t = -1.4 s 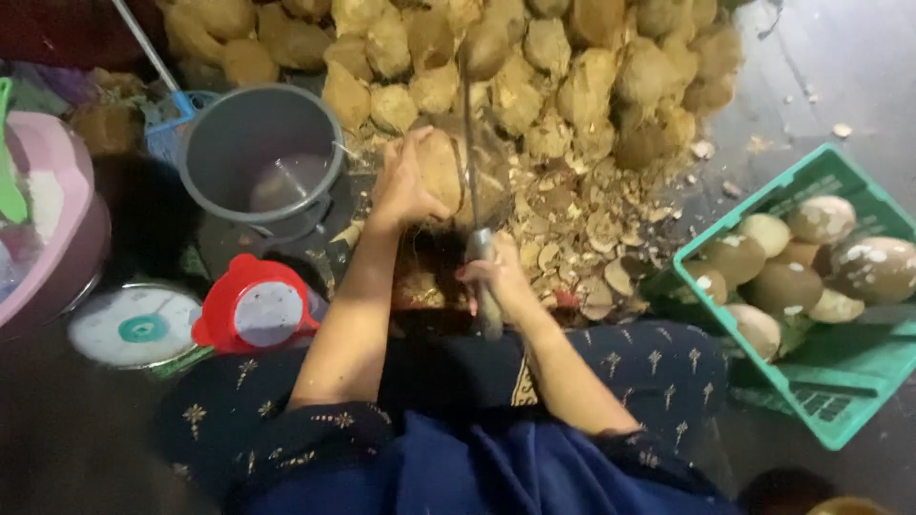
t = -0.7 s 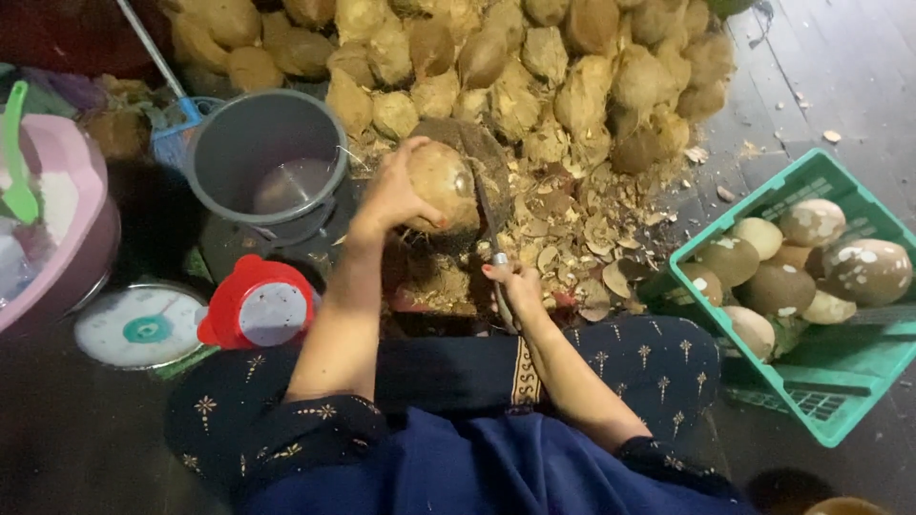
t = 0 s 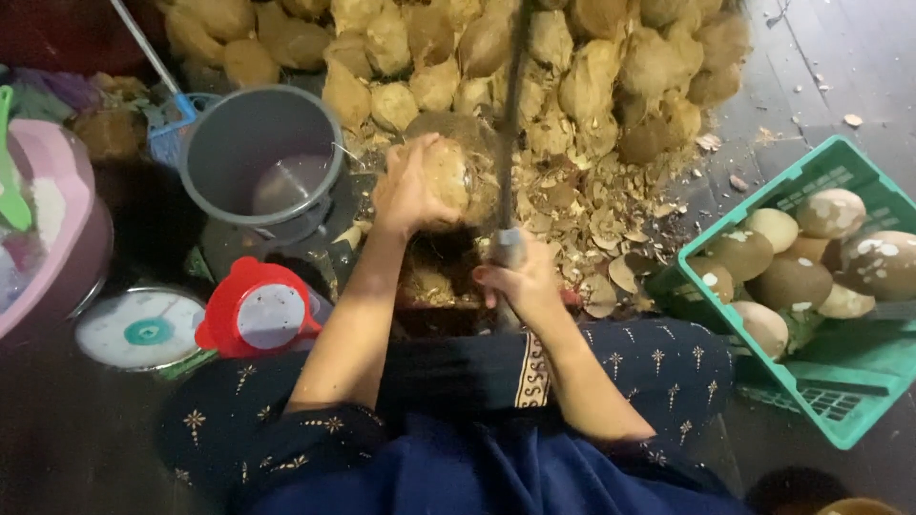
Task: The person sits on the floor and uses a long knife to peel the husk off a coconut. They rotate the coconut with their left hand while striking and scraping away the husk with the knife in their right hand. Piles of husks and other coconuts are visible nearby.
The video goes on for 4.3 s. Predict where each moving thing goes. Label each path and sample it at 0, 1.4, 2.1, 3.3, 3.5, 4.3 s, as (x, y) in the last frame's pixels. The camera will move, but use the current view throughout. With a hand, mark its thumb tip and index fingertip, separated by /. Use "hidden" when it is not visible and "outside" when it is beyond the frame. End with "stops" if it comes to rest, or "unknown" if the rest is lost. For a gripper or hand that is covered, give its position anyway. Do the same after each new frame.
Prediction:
long knife (machete): (507, 179) (492, 171) (551, 168) (508, 172) (491, 221) (560, 163)
right hand: (474, 274)/(492, 270) (470, 278)/(480, 267) (473, 266)/(479, 271) (461, 279)/(475, 273) (460, 269)/(471, 269) (474, 256)/(494, 248)

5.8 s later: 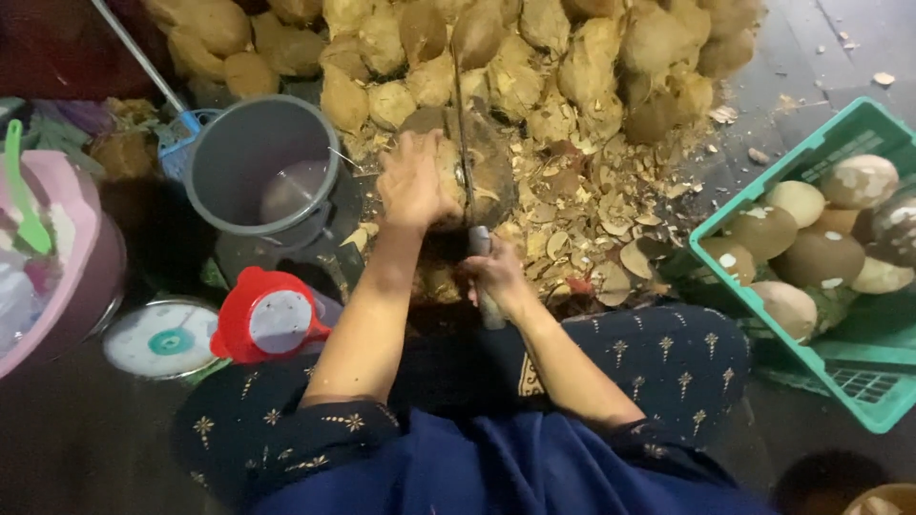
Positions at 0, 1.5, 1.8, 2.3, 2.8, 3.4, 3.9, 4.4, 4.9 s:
brown coconut: (441, 180) (432, 178) (436, 175) (438, 169) (440, 178) (417, 185) (435, 181) (424, 180) (433, 185)
long knife (machete): (469, 193) (462, 189) (471, 189) (528, 163) (477, 197) (467, 205) (529, 197) (497, 221) (485, 173)
left hand: (465, 211)/(436, 134) (429, 184)/(422, 130) (467, 158)/(430, 122) (446, 188)/(441, 142) (452, 201)/(428, 133) (431, 225)/(401, 143) (445, 225)/(432, 138) (431, 232)/(416, 142) (453, 230)/(428, 143)
right hand: (462, 259)/(468, 249) (453, 262)/(463, 257) (463, 262)/(468, 259) (507, 275)/(506, 250) (461, 260)/(472, 255) (467, 271)/(470, 267) (469, 269)/(484, 269) (459, 261)/(474, 258) (465, 256)/(478, 253)

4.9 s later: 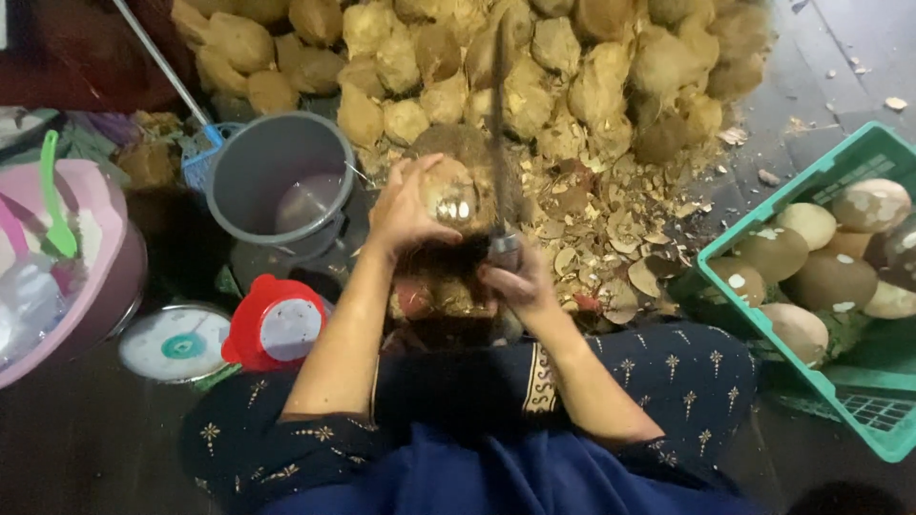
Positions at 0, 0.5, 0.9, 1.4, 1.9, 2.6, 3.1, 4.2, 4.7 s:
brown coconut: (447, 196) (441, 192) (446, 195) (435, 194) (445, 194) (449, 196) (437, 191) (725, 408) (450, 186)
long knife (machete): (498, 186) (488, 203) (491, 212) (475, 206) (480, 206) (494, 205) (485, 245) hidden (504, 195)
left hand: (465, 240)/(443, 155) (448, 239)/(435, 154) (450, 238)/(439, 159) (442, 226)/(427, 154) (447, 236)/(440, 154) (474, 222)/(443, 144) (464, 237)/(437, 166) (734, 440)/(750, 390) (478, 223)/(435, 145)
right hand: (476, 267)/(488, 263) (470, 277)/(483, 273) (473, 272)/(484, 275) (470, 282)/(482, 284) (461, 266)/(467, 270) (470, 277)/(482, 269) (467, 279)/(474, 283) (657, 431)/(666, 439) (502, 275)/(503, 242)

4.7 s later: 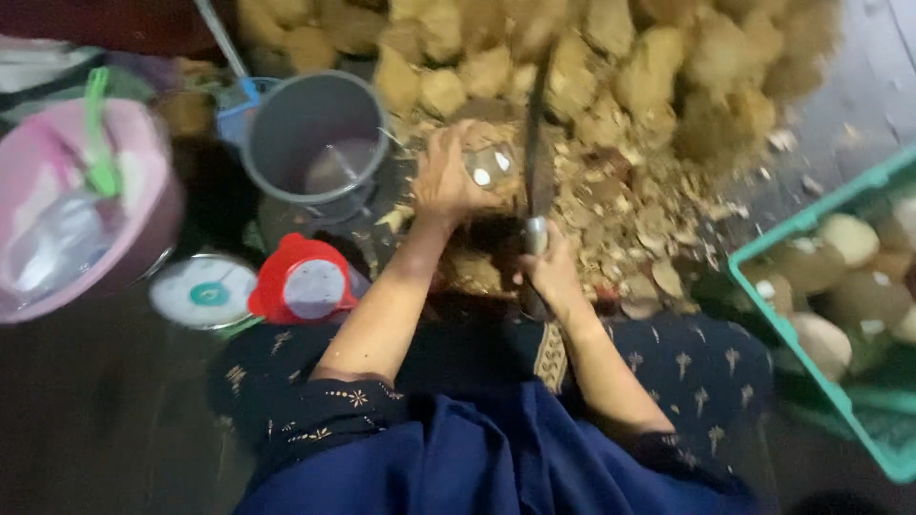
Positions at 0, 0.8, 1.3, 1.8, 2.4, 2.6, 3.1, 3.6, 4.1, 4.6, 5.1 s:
long knife (machete): (534, 179) (547, 150) (550, 156) (549, 154) (581, 202) (532, 204) (536, 205) (525, 208) (580, 158) (571, 156) (546, 196)
left hand: (505, 205)/(470, 121) (507, 195)/(483, 121) (513, 198)/(493, 121) (507, 201)/(498, 123) (487, 205)/(496, 126) (493, 211)/(492, 130) (505, 215)/(491, 132) (482, 212)/(486, 134) (503, 204)/(492, 127) (500, 205)/(479, 127) (501, 210)/(482, 133)
right hand: (523, 259)/(527, 226) (513, 247)/(532, 225) (509, 247)/(531, 229) (505, 257)/(522, 225) (507, 251)/(526, 262) (504, 259)/(510, 258) (513, 241)/(521, 259) (507, 253)/(510, 262) (519, 230)/(533, 232) (511, 228)/(526, 230) (505, 235)/(523, 242)

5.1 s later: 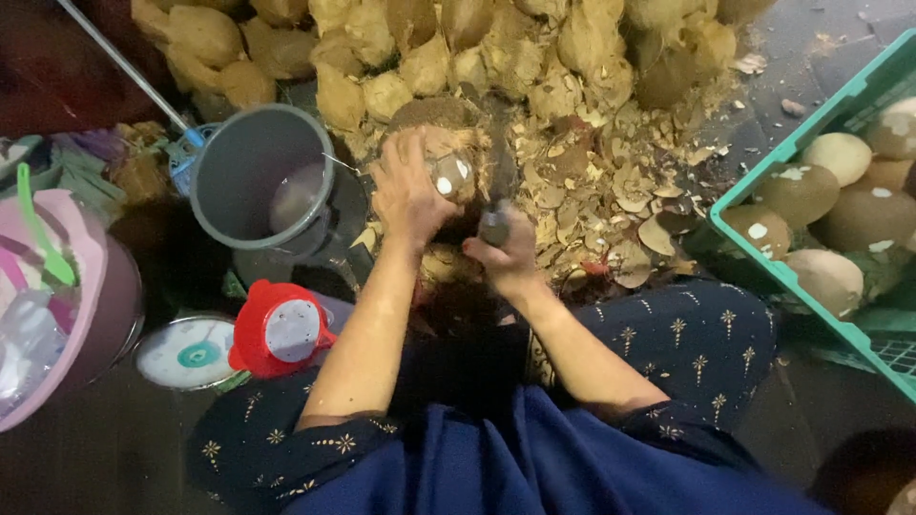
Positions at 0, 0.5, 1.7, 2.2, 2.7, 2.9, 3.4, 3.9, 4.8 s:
long knife (machete): (498, 186) (495, 202) (480, 184) (475, 188) (491, 193) (546, 148) (525, 144) (502, 153) (494, 192)
left hand: (463, 207)/(424, 133) (459, 208)/(421, 130) (452, 210)/(419, 136) (449, 214)/(415, 131) (461, 224)/(415, 123) (459, 220)/(427, 124) (451, 219)/(426, 122) stops
right hand: (464, 236)/(486, 238) (452, 250)/(468, 244) (467, 250)/(474, 243) (463, 252)/(467, 242) (476, 250)/(484, 241) (491, 236)/(509, 228) (474, 254)/(491, 248) (464, 259)/(485, 253) (474, 246)/(480, 241)

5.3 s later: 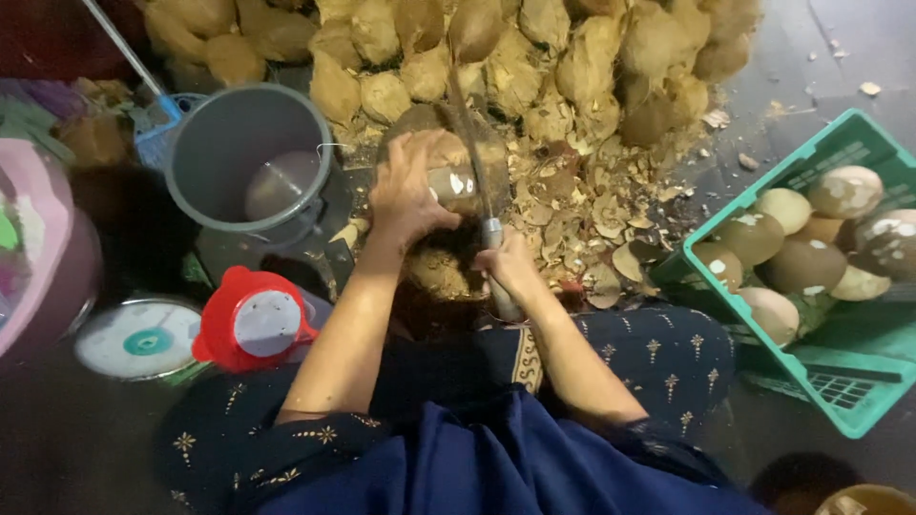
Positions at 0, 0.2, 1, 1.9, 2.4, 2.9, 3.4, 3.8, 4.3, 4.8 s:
long knife (machete): (482, 193) (503, 176) (517, 194) (507, 158) (501, 198) (481, 202) (493, 187) (500, 170) (536, 166) (503, 172)
left hand: (456, 218)/(439, 131) (467, 227)/(443, 134) (475, 207)/(436, 127) (472, 212)/(440, 140) (470, 214)/(434, 136) (457, 225)/(425, 140) (477, 223)/(438, 142) (478, 228)/(457, 139) (472, 223)/(449, 136) (470, 227)/(445, 140)
right hand: (473, 260)/(476, 255) (487, 271)/(492, 255) (478, 243)/(494, 231) (481, 264)/(497, 251) (487, 261)/(493, 259) (461, 253)/(471, 255) (466, 248)/(479, 251) (470, 261)/(478, 243) (493, 245)/(512, 255) (475, 260)/(490, 253)

